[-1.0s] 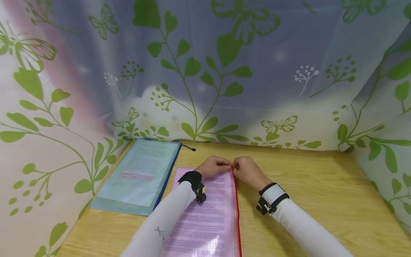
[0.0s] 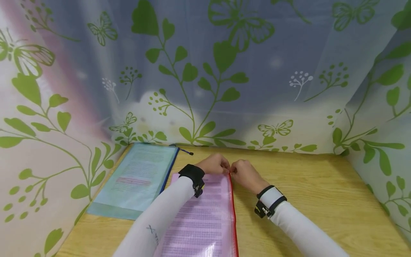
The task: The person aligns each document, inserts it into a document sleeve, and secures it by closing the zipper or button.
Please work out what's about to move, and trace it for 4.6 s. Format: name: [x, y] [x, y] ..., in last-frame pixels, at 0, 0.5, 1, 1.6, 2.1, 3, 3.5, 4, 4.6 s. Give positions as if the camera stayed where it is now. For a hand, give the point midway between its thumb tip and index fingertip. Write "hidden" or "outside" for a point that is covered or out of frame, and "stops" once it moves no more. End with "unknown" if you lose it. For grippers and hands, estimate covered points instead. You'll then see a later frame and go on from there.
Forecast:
right hand: [231, 170] [230, 170] [228, 170] [228, 173] [229, 176] [229, 181] [229, 182] stops

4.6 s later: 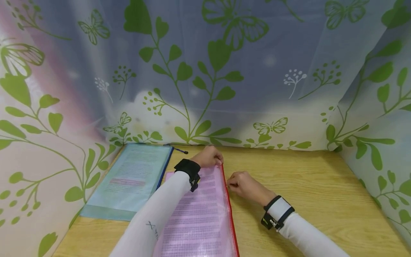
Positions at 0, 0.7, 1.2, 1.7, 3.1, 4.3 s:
right hand: [226, 183] [226, 184] [227, 186] [227, 187] [227, 190] [227, 194]

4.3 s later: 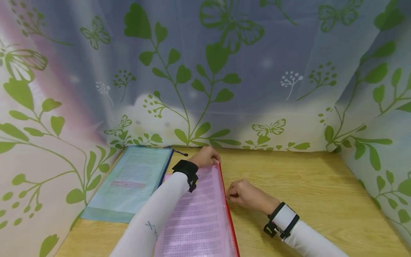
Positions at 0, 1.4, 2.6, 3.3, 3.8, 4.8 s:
right hand: [226, 195] [227, 198] [228, 203] [229, 206] [230, 209] [231, 212]

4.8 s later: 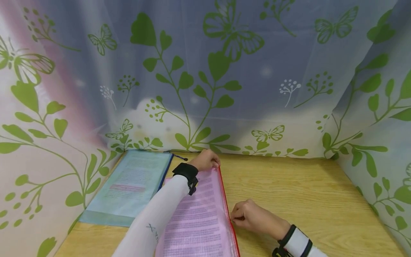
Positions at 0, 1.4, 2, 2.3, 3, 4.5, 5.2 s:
left hand: [219, 164] [219, 164] [219, 164] [219, 163] [218, 162] [221, 165] [212, 179]
right hand: [230, 217] [232, 225] [234, 231] [235, 233] [235, 239] outside [237, 214]

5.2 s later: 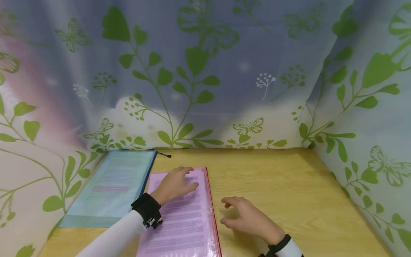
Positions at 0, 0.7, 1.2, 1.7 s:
left hand: [196, 174] [166, 196] [151, 230] unknown
right hand: [220, 206] [215, 211] [214, 223] unknown

